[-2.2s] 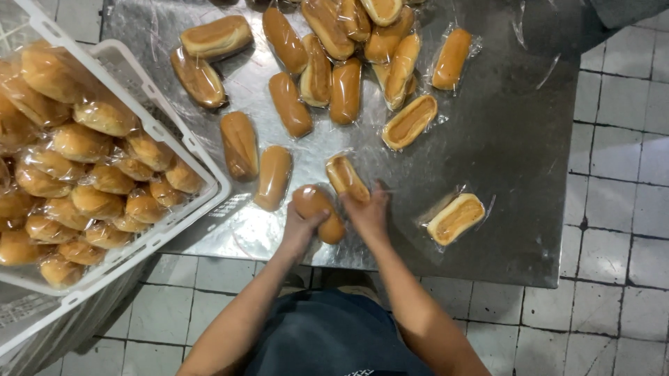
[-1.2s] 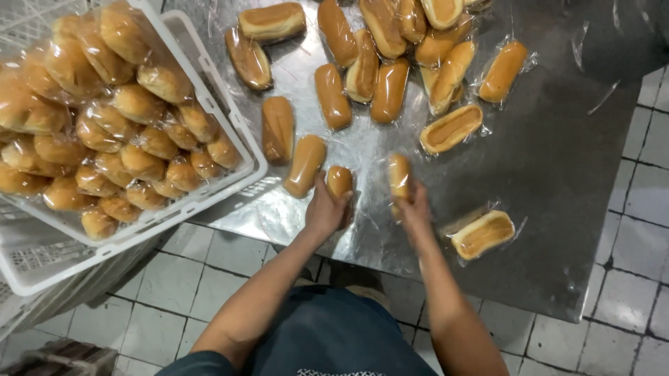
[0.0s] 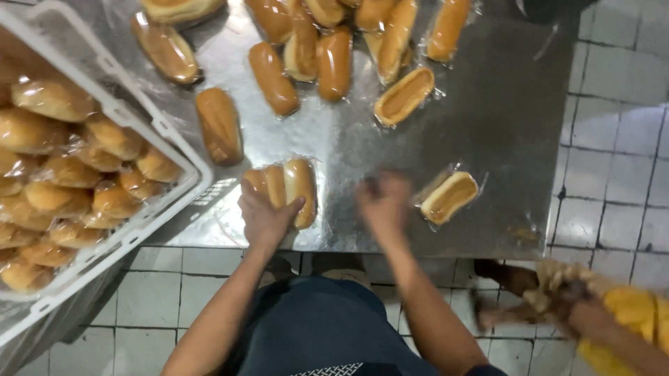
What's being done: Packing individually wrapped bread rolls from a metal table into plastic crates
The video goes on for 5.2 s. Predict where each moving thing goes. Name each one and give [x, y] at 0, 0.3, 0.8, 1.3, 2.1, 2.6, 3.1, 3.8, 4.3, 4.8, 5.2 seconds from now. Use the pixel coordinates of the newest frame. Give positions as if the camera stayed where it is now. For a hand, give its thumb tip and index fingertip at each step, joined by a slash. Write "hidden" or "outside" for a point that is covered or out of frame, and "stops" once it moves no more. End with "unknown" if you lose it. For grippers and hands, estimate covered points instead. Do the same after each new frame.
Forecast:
wrapped bread roll: [255, 186] [254, 185] [257, 185] [259, 188] outside hidden hidden outside outside hidden hidden
wrapped bread roll: [275, 187] [273, 188] [277, 185] [280, 188] outside hidden hidden outside outside hidden hidden
wrapped bread roll: [301, 191] [300, 190] [301, 190] [299, 188] outside outside outside outside outside hidden hidden
wrapped bread roll: [450, 197] [444, 186] [334, 183] [317, 181] outside hidden hidden outside outside hidden hidden
wrapped bread roll: [405, 96] [405, 96] [405, 96] [405, 96] [405, 96] [405, 96] [405, 96] [405, 96] [405, 96] [405, 96] [397, 114]
left hand: [304, 198]/[242, 180] [305, 200]/[242, 180] [306, 198]/[246, 180] [298, 191]/[257, 179] outside unknown
right hand: [361, 188]/[377, 181] [426, 196]/[465, 183] [341, 207]/[349, 195] [296, 198]/[325, 168] outside unknown

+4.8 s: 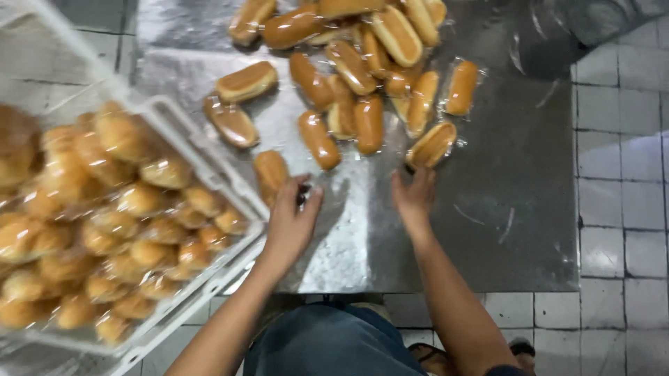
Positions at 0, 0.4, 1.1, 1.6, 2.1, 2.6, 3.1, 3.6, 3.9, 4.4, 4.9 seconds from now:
wrapped bread roll: [319, 140] [319, 140] [361, 196] [325, 269] [139, 271] outside [3, 153] outside outside hidden hidden
wrapped bread roll: [432, 145] [429, 160] [351, 180] [309, 226] [69, 219] outside outside outside outside outside hidden
wrapped bread roll: [368, 124] [368, 124] [367, 127] [389, 168] stops
wrapped bread roll: [272, 175] [272, 175] [272, 175] [272, 175] [272, 175] [299, 178] [54, 125] outside [19, 102] outside hidden
wrapped bread roll: [341, 108] [341, 108] [341, 108] [341, 108] [341, 108] [341, 108] [341, 108] [341, 108] [341, 108] [341, 108] [301, 155]
left hand: [318, 191]/[306, 177] [331, 150]/[309, 153] [367, 202]/[331, 187] [315, 261]/[283, 216] [101, 273]/[81, 219] outside outside outside outside outside/[8, 85] [326, 222]/[323, 202]
right hand: [394, 171]/[412, 168] [420, 171]/[435, 170] [366, 157]/[377, 126] [393, 193]/[402, 162] [308, 202]/[320, 178] [300, 195]/[304, 175] [75, 168]/[71, 82] outside [18, 138]/[19, 72] [22, 159]/outside [292, 170]/[313, 159]

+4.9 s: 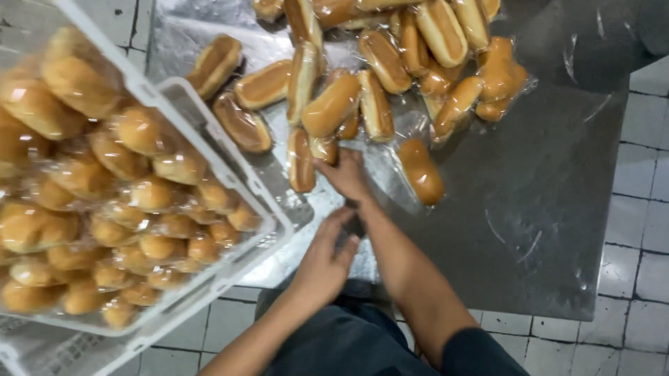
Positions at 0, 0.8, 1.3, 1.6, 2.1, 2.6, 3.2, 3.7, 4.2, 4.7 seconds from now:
wrapped bread roll: [301, 160] [334, 273] outside outside hidden hidden hidden hidden hidden hidden
wrapped bread roll: [324, 148] [412, 185] outside outside hidden hidden hidden hidden hidden hidden
wrapped bread roll: [303, 81] [303, 81] [303, 81] [303, 81] [303, 81] [303, 81] [315, 93] outside outside hidden
wrapped bread roll: [331, 104] [331, 104] [331, 104] [331, 104] [331, 104] [331, 104] [385, 163] [157, 124] outside hidden
left hand: [350, 237]/[348, 213] [328, 276]/[337, 248] outside outside outside [338, 210]/[341, 189] [329, 125]/[310, 108] outside outside outside
right hand: [314, 166]/[337, 155] [436, 226]/[425, 183] outside outside outside [352, 160]/[363, 140] [400, 185]/[403, 161] [220, 163]/[210, 99] outside outside

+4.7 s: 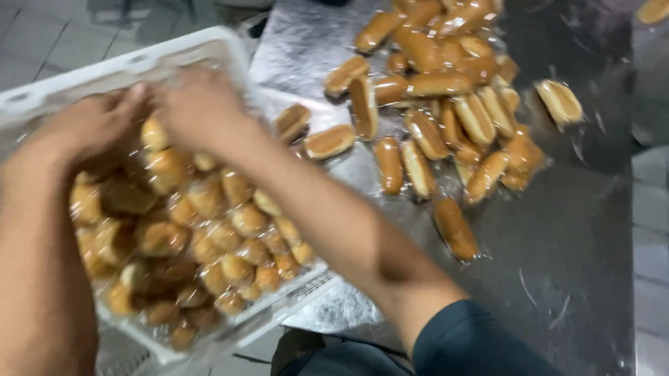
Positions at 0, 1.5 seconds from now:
wrapped bread roll: [389, 165] [79, 120]
left hand: [149, 84]/[138, 109] [105, 163]/[86, 134]
right hand: [170, 113]/[152, 91] [71, 139]/[100, 100]

